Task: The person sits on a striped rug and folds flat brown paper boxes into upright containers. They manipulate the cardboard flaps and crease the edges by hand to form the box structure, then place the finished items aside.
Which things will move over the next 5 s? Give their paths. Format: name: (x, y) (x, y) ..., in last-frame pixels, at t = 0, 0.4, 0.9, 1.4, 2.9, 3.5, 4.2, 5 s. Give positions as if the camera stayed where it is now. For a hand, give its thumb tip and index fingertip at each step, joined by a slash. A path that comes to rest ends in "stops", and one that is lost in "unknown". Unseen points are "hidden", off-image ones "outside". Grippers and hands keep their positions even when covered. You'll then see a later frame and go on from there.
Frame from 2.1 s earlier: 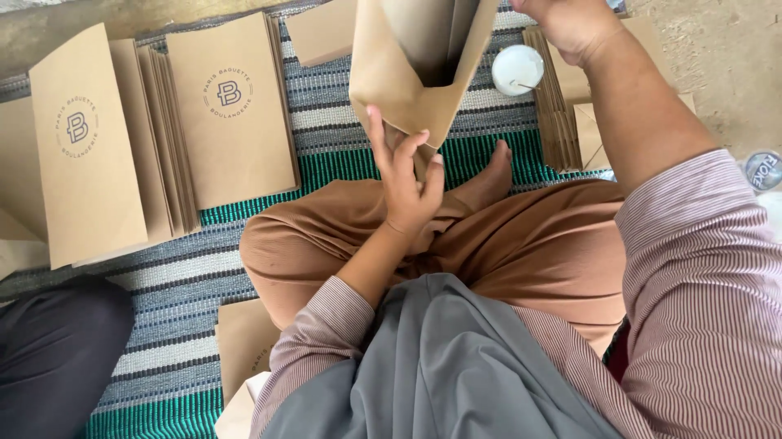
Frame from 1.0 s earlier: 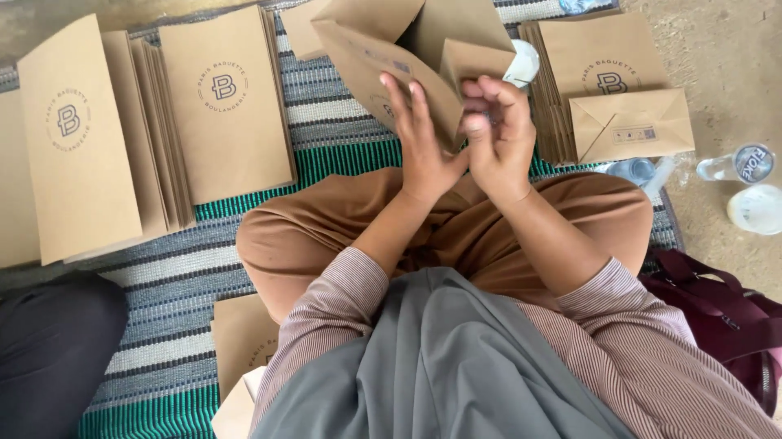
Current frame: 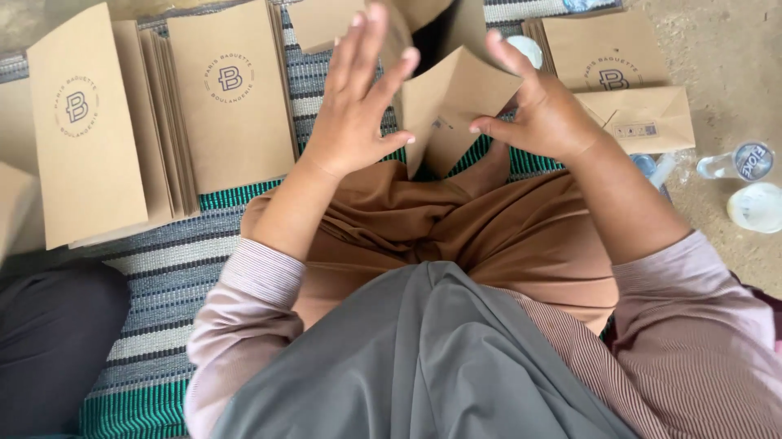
brown paper bag with logo and unfolded bottom flaps: (440, 76) (443, 77) (430, 82) (438, 76) (440, 56) (452, 64) (434, 63) (429, 65)
left hand: (421, 137)/(412, 63) (442, 129)/(410, 73) (394, 117)/(388, 71) (396, 111)/(394, 71) (465, 121)/(462, 115) (477, 136)/(469, 127) (472, 140)/(466, 109) (461, 140)/(437, 100)
right hand: (477, 130)/(496, 40) (497, 116)/(503, 33) (483, 146)/(505, 67) (450, 114)/(429, 88) (408, 73)/(412, 102) (409, 32)/(410, 116) (399, 47)/(406, 107) (401, 40)/(414, 104)

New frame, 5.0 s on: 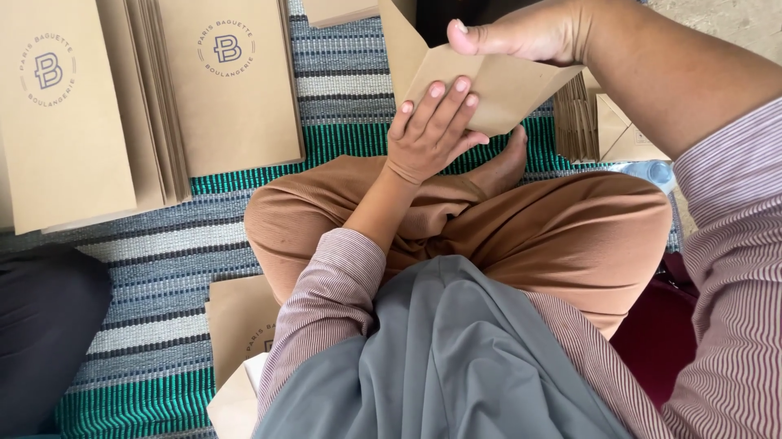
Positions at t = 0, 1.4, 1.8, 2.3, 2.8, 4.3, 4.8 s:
brown paper bag with logo and unfolded bottom flaps: (470, 59) (433, 41) (423, 41) (424, 40) (415, 32) (423, 27) (421, 29)
left hand: (491, 141)/(474, 98) (489, 117)/(457, 65) (474, 113)/(446, 62) (471, 114)/(447, 64) (449, 108)/(442, 65) (464, 101)/(463, 67) (465, 107)/(466, 76)
right hand: (452, 30)/(447, 100) (478, 81)/(445, 7) (479, 102)/(459, 78) (470, 85)/(457, 79) (511, 61)/(507, 29) (485, 64)/(490, 65) (506, 58)/(501, 46)

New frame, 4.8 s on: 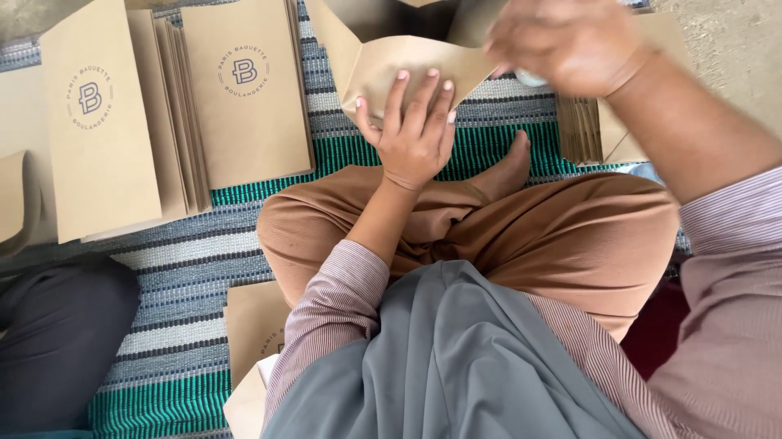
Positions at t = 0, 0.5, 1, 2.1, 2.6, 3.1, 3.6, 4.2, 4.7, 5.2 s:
brown paper bag with logo and unfolded bottom flaps: (409, 43) (428, 62) (452, 63) (461, 66) (454, 62) (454, 61) (449, 60) (444, 63) (443, 64) (467, 68)
left hand: (454, 112)/(453, 83) (438, 117)/(430, 78) (438, 117)/(429, 85) (410, 87)/(411, 13) (399, 47)/(381, 40) (382, 57)/(376, 43) (448, 117)/(435, 76) (438, 102)/(437, 78) (448, 111)/(447, 95) (446, 157)/(447, 81)

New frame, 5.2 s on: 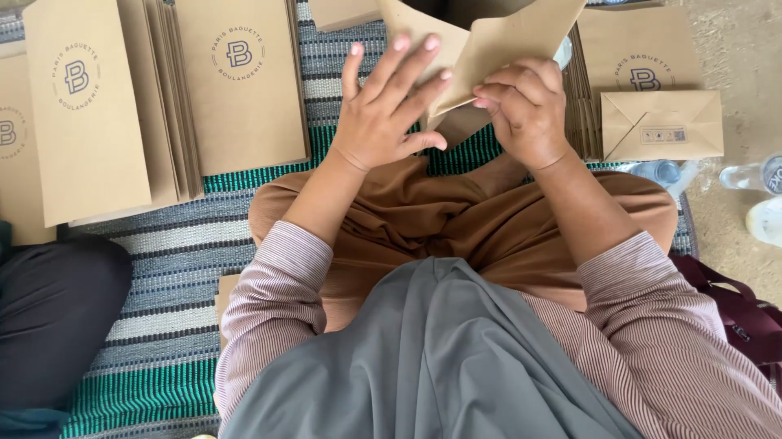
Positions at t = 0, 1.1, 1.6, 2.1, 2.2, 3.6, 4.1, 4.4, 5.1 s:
brown paper bag with logo and unfolded bottom flaps: (474, 55) (476, 50) (479, 49) (466, 56) (466, 53) (465, 59) (462, 65) (467, 68) (486, 62)
left hand: (449, 148)/(453, 67) (448, 40)/(433, 25) (433, 32)/(398, 35) (461, 53)/(430, 3) (466, 52)/outside (427, 94)/(418, 79) (428, 95)/(422, 94) (416, 96)/(419, 93) (441, 111)/(440, 109)
right hand: (473, 92)/(476, 87) (444, 94)/(450, 94) (453, 79)/(454, 86) (460, 66)/(485, 32) (459, 69)/(476, 52) (438, 25)/(431, 53) (427, 39)/(427, 71) (440, 50)/(457, 7) (445, 114)/(454, 105)

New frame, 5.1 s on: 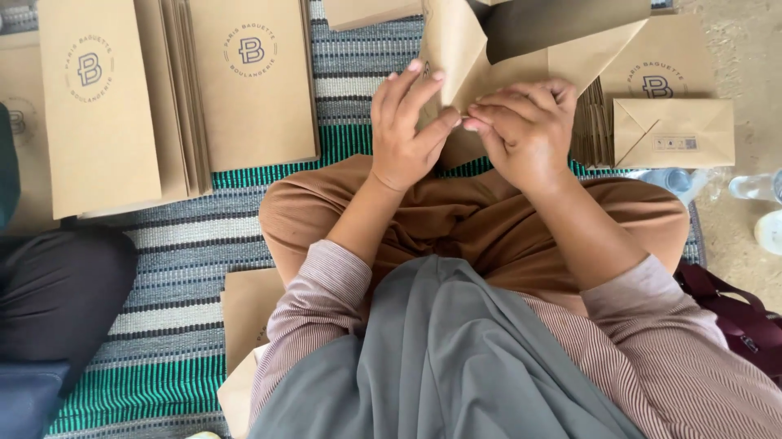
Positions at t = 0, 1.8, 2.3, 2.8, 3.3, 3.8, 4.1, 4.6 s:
brown paper bag with logo and unfolded bottom flaps: (507, 67) (508, 79) (520, 78) (535, 73) (494, 53) (521, 56) (515, 53) (527, 67)
left hand: (459, 114)/(458, 112) (457, 102)/(438, 59) (451, 103)/(444, 67) (437, 103)/(433, 68) (412, 80)/(410, 48) (427, 106)/(424, 57) (446, 106)/(424, 59) (456, 94)/(426, 50)
right hand: (465, 118)/(473, 109) (444, 46)/(464, 56) (459, 50)/(422, 56) (456, 39)/(456, 40) (452, 163)/(452, 95) (450, 110)/(450, 96) (454, 105)/(447, 97) (575, 59)/(673, 34)

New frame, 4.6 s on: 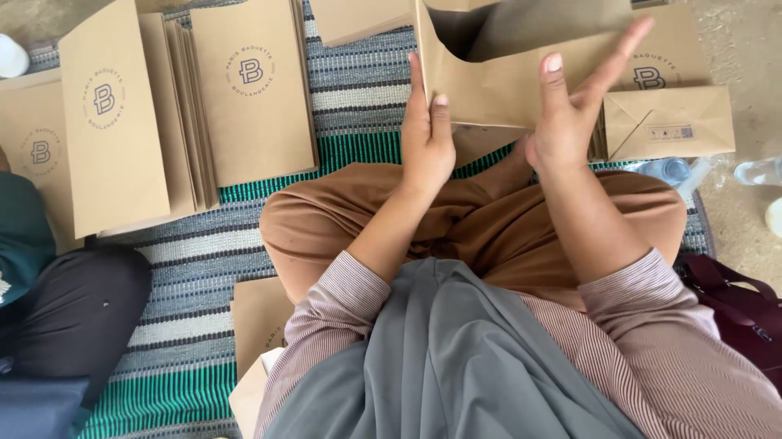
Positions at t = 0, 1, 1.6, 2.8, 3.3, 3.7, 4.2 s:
brown paper bag with logo and unfolded bottom flaps: (507, 67) (478, 57) (437, 80) (454, 76) stops
left hand: (440, 98)/(409, 58) (437, 97)/(402, 61) (370, 100)/(363, 86) (404, 123)/(414, 119) (410, 132)/(401, 103) (407, 142)/(402, 105) (415, 135)/(407, 87)
right hand: (553, 56)/(650, 24) (511, 87)/(523, 61) (506, 48)/outside (501, 98)/(507, 72) (498, 115)/(499, 83) (491, 114)/(506, 69) (498, 107)/(500, 70)

